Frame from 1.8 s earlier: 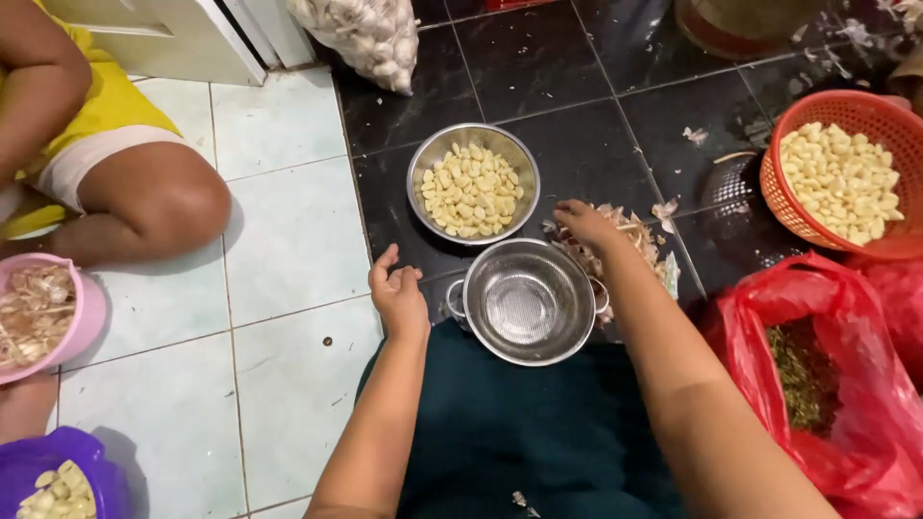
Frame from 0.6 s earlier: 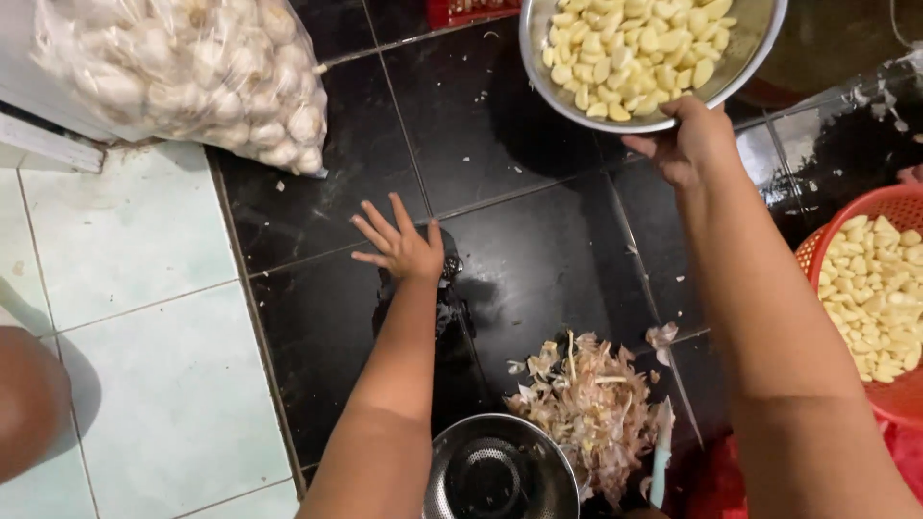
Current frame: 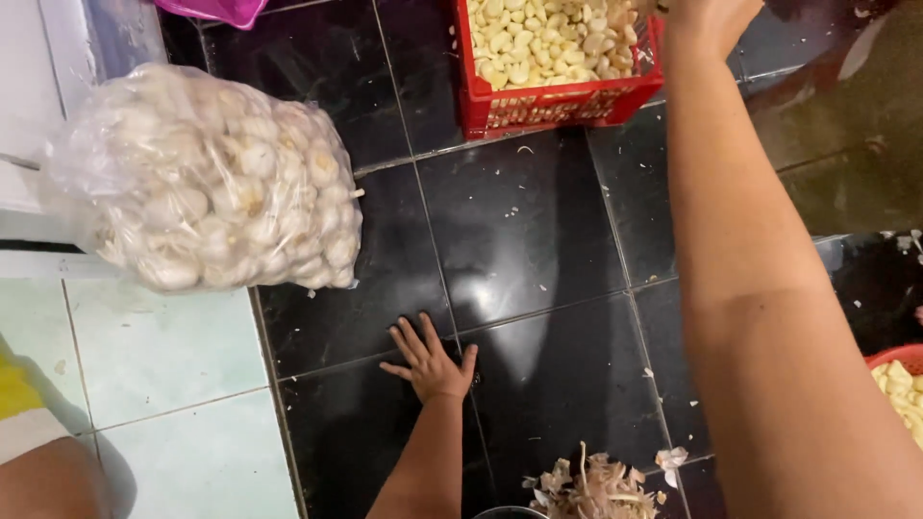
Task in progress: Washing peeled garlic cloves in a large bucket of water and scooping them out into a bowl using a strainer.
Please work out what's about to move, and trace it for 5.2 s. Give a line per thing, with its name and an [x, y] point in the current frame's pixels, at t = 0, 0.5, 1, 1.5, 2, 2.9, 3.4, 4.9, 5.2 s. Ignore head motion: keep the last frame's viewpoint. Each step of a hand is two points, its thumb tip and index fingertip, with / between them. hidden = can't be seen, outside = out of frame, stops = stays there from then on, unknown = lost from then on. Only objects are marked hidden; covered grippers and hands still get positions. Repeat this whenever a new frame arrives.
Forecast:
steel bowl with perforated bottom: [661, 27] [705, 18] [620, 264] stops
steel strainer with two handles: [508, 515] [508, 515] [508, 515] [508, 515] [508, 515] [508, 515] [508, 515] [789, 395] outside
large green-stained white bucket: [844, 137] [844, 137] [844, 137] outside outside outside outside outside outside

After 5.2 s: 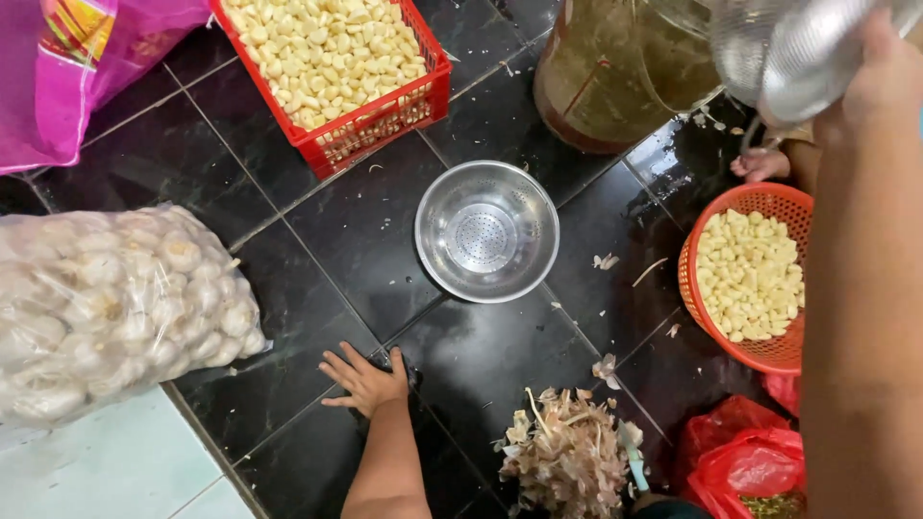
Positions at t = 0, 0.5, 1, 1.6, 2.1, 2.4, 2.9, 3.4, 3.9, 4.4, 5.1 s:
steel strainer with two handles: [793, 50] [645, 125] [654, 212] [607, 353] [823, 335] [772, 60] [633, 153] [638, 130] [625, 177] [623, 219] [622, 199]
large green-stained white bucket: [642, 69] [596, 48] [727, 59] [723, 135] [703, 135] stops
left hand: [396, 350]/[340, 346] [396, 351]/[342, 347] [398, 351]/[342, 347] [402, 352]/[349, 347] [426, 340]/[370, 338] [424, 348]/[371, 344] [423, 357]/[373, 351] [421, 355]/[371, 349] [424, 350]/[374, 351] stops
right hand: [885, 13]/[856, 5] [696, 57]/[707, 38] [710, 143]/[723, 145] [679, 283]/[687, 271] [905, 283]/[907, 221] [874, 36]/outside [646, 174]/[595, 138] [661, 143]/[639, 101] [631, 183]/[588, 155] [655, 177]/[632, 158] [666, 170]/[648, 152]

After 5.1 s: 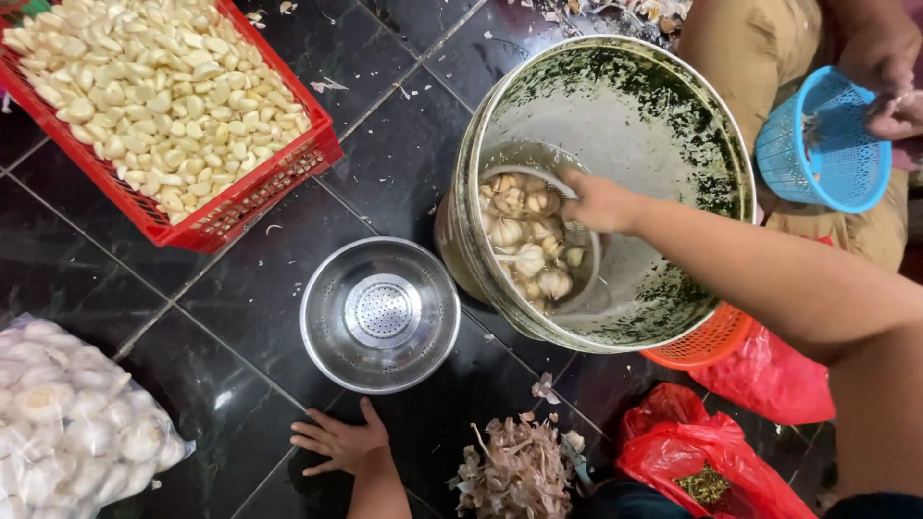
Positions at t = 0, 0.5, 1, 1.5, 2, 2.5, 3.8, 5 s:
steel strainer with two handles: [537, 234] [573, 207] [729, 136] [726, 152] [670, 164] [644, 179] [610, 197] [674, 169]
right hand: [575, 211]/[556, 181] [645, 200]/[633, 153] [802, 223]/[793, 188] [756, 269]/[749, 250] [736, 257]/[710, 229] [719, 256]/[695, 239] [708, 219]/[694, 182] [770, 230]/[764, 210]

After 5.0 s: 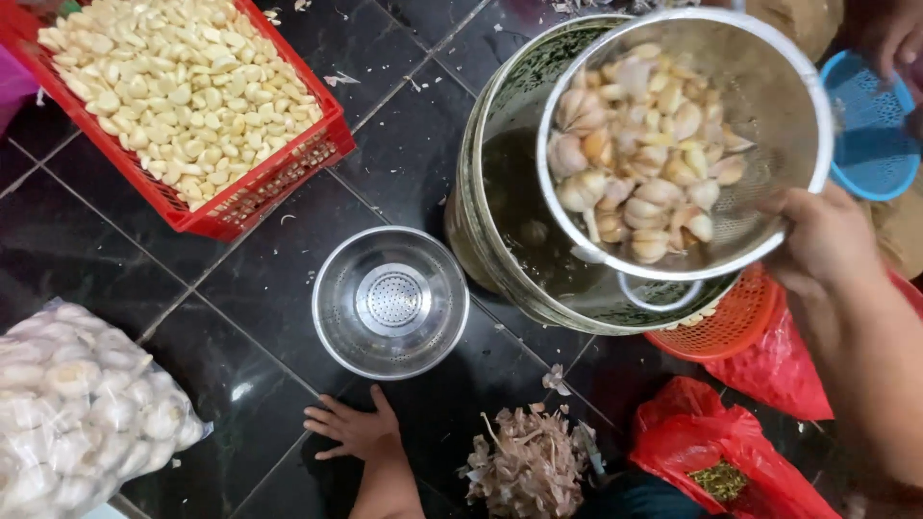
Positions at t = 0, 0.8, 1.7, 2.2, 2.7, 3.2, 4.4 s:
steel strainer with two handles: [684, 144] [661, 144] [604, 168] [635, 141] [655, 140] [644, 160] [758, 153]
right hand: [781, 204]/[775, 184] [719, 245]/[715, 227] [684, 219]/[673, 214] [732, 171]/[727, 170] [757, 177]/[750, 175] [726, 242]/[712, 224] [778, 224]/[757, 182]

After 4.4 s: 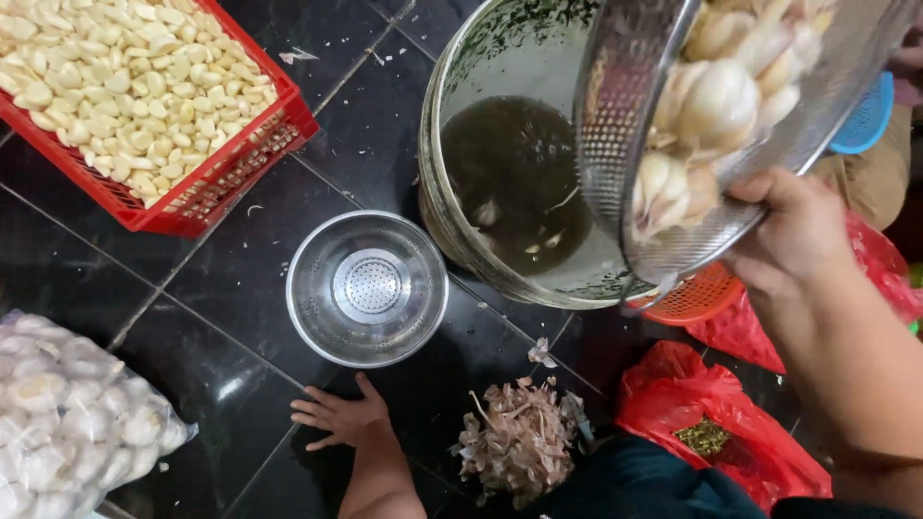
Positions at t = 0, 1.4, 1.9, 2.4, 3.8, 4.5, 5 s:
steel strainer with two handles: [728, 123] [644, 126] [696, 129] [689, 133] [737, 109] [814, 101] [719, 154]
right hand: [749, 196]/[728, 153] [734, 234]/[709, 199] [774, 189]/[766, 149] [754, 219]/[721, 176] [813, 216]/[773, 180] [879, 204]/[819, 177] [807, 244]/[778, 215]

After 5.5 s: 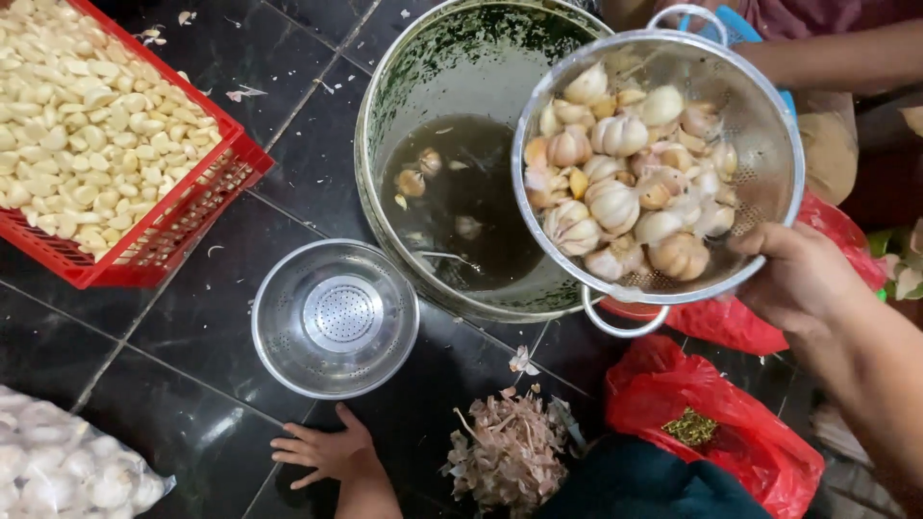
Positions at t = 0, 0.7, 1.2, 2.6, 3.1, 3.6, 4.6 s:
steel strainer with two handles: [658, 166] [828, 131] [827, 92] hidden [525, 84] [465, 132] [452, 153]
right hand: [747, 245]/[728, 227] [898, 233]/[830, 209] [875, 142]/[858, 141] unknown

